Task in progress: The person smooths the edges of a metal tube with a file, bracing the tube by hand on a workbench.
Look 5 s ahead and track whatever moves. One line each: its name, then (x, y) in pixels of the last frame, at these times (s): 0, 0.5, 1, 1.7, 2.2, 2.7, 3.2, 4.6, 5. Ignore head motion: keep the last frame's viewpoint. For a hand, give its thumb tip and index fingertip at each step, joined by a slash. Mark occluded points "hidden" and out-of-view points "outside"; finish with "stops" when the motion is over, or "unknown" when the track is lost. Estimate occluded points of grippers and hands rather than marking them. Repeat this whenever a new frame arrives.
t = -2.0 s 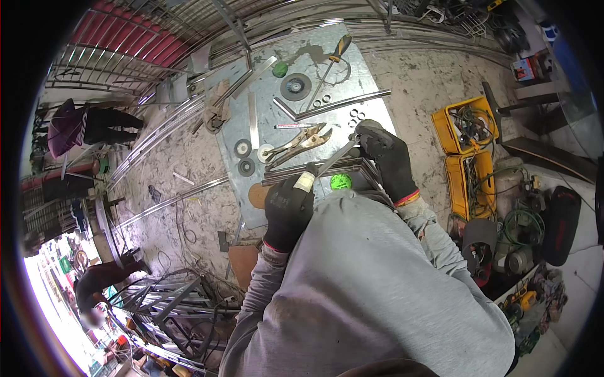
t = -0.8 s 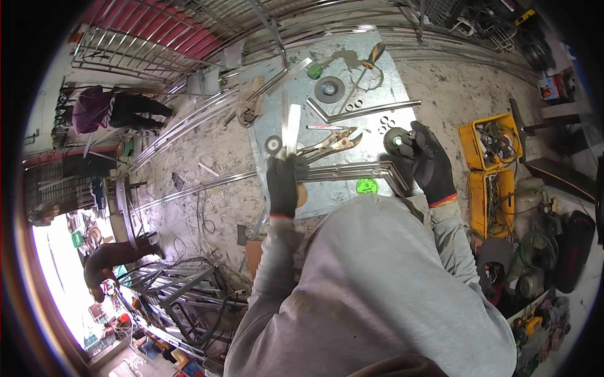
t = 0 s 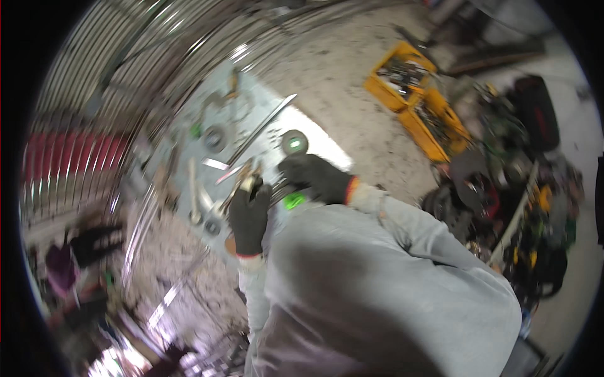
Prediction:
left hand: (263, 189)/(257, 183) (289, 201)/(284, 192) (337, 208)/(335, 198) (365, 192)/(361, 190) (372, 171)/(372, 168) (378, 138)/(375, 142) (392, 148)/(386, 152) (411, 151)/(405, 154) (416, 138)/(408, 143)
right hand: (288, 178)/(279, 171) (304, 197)/(293, 194) (355, 208)/(347, 202) (410, 171)/(407, 173) (415, 237)/(413, 235) (431, 166)/(429, 167) (425, 123)/(425, 124) (441, 131)/(441, 128) (458, 124)/(458, 124)

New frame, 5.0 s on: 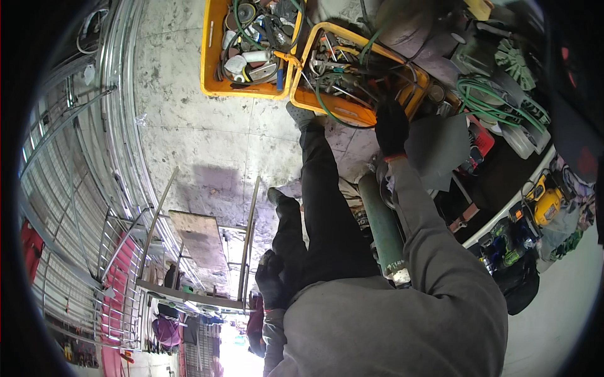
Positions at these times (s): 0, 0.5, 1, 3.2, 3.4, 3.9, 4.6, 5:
long metal file with yellow handle: hidden (255, 253) (216, 295) (216, 309) (219, 310) (213, 310) (226, 325) (218, 325)
left hand: (274, 261)/(274, 253) (253, 290)/(223, 288) (240, 304)/(243, 294) (228, 314)/(229, 309) (229, 314)/(230, 311) (226, 314)/(229, 311) (236, 329)/(233, 324) (233, 331)/(228, 325)
right hand: (381, 106)/(382, 99) (297, 203)/(285, 196) (218, 296)/(220, 284) (219, 311)/(222, 304) (212, 306)/(216, 303) (215, 304)/(218, 302) (210, 322)/(214, 313) (218, 324)/(217, 316)

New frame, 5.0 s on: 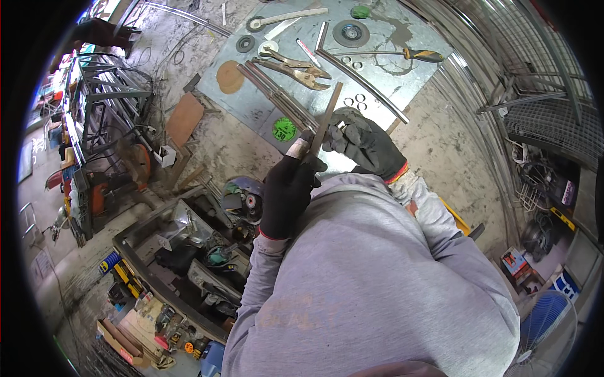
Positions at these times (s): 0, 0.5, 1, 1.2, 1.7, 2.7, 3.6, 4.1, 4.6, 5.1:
long metal file with yellow handle: (325, 122) (319, 120) (309, 125) (325, 125) (338, 130) (344, 134) (346, 127) (293, 119) (316, 125) (310, 132)
short steel tube piece: (341, 124) (334, 130) (364, 101) (353, 115) (354, 121) (347, 136) (360, 126) (369, 120) (347, 125) hidden
left hand: (309, 160)/(310, 140) (310, 159)/(312, 141) (301, 153)/(296, 138) (311, 161)/(316, 145) (317, 167)/(313, 141) (327, 168)/(327, 164) (327, 165)/(326, 167) (288, 168)/(289, 137) (299, 164)/(297, 134) (273, 166)/(270, 169)
right hand: (341, 139)/(331, 124) (344, 141)/(326, 119) (365, 112)/(359, 93) (353, 122)/(346, 107) (364, 130)/(342, 116) (348, 130)/(333, 123) (346, 134)/(334, 125) (367, 134)/(353, 116) (349, 137)/(338, 121) (314, 130)/(306, 124)

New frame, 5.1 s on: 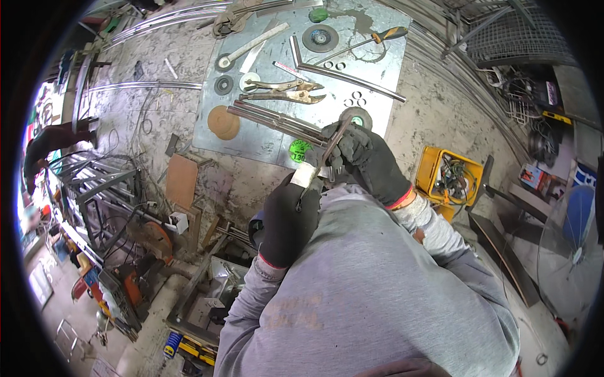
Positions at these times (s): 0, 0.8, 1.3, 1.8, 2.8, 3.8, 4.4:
long metal file with yellow handle: (333, 144) (322, 139) (321, 135) (265, 133) (293, 137) (305, 126) (326, 135)
short steel tube piece: hidden hidden hidden (341, 128) (347, 147) (325, 127) hidden
left hand: (314, 190)/(311, 193) (294, 184)/(291, 183) (295, 182)/(290, 182) (270, 181)/(266, 164) (282, 165)/(282, 159) (285, 160)/(293, 135) (303, 165)/(300, 157)
right hand: (342, 142)/(328, 139) (317, 146)/(309, 138) (329, 137)/(317, 131) (352, 127)/(333, 118) (352, 155)/(330, 133) (331, 134)/(317, 120) (342, 133)/(327, 121)

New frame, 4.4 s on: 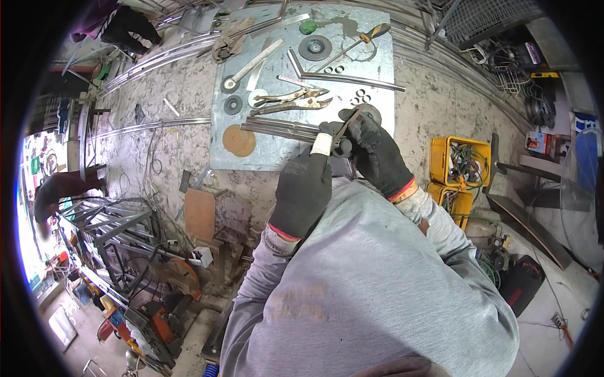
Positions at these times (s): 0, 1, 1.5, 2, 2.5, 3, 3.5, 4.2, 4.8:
long metal file with yellow handle: (343, 130) (351, 118) (351, 119) (352, 111) (353, 116) (356, 104) (345, 104) (364, 115) (358, 116)
left hand: (328, 163)/(323, 156) (326, 172)/(333, 159) (330, 177)/(336, 172) (330, 176)/(328, 174) (332, 177)/(328, 178) (331, 174)/(327, 174) (325, 182)/(333, 180) (335, 182)/(339, 177) (331, 187)/(339, 181)
right hand: (358, 124)/(342, 118) (360, 135)/(335, 130) (348, 146)/(330, 144) (345, 149)/(332, 138) (345, 142)/(337, 138) (350, 138)/(333, 133) (381, 138)/(348, 130) (349, 159)/(340, 136) (359, 146)/(339, 135)

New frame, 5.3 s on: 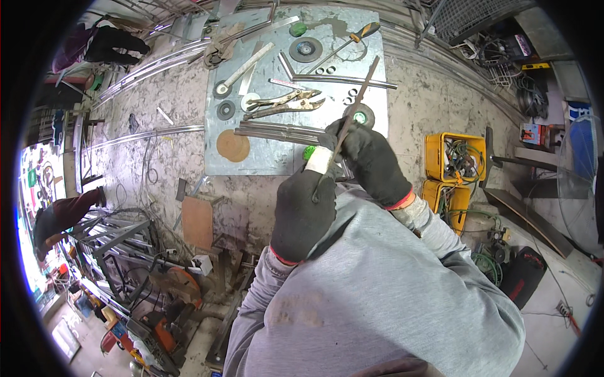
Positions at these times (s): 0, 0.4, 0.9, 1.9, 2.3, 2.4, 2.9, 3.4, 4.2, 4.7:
long metal file with yellow handle: (353, 111) (352, 111) (353, 107) (330, 120) (334, 122) (332, 119) (329, 113) (334, 112) (250, 108) (338, 107)
left hand: (325, 178)/(321, 188) (323, 179)/(322, 187) (326, 172)/(321, 175) (317, 173)/(312, 175) (320, 174)/(314, 178) (320, 171)/(316, 178) (317, 166)/(318, 173) (322, 162)/(316, 171) (303, 168)/(310, 173) (323, 167)/(323, 173)
right hand: (341, 141)/(334, 139) (343, 145)/(336, 127) (342, 147)/(334, 128) (341, 138)/(330, 125) (342, 131)/(329, 128) (342, 131)/(332, 127) (332, 143)/(324, 133) (330, 142)/(324, 134) (351, 126)/(328, 122) (348, 126)/(325, 123)

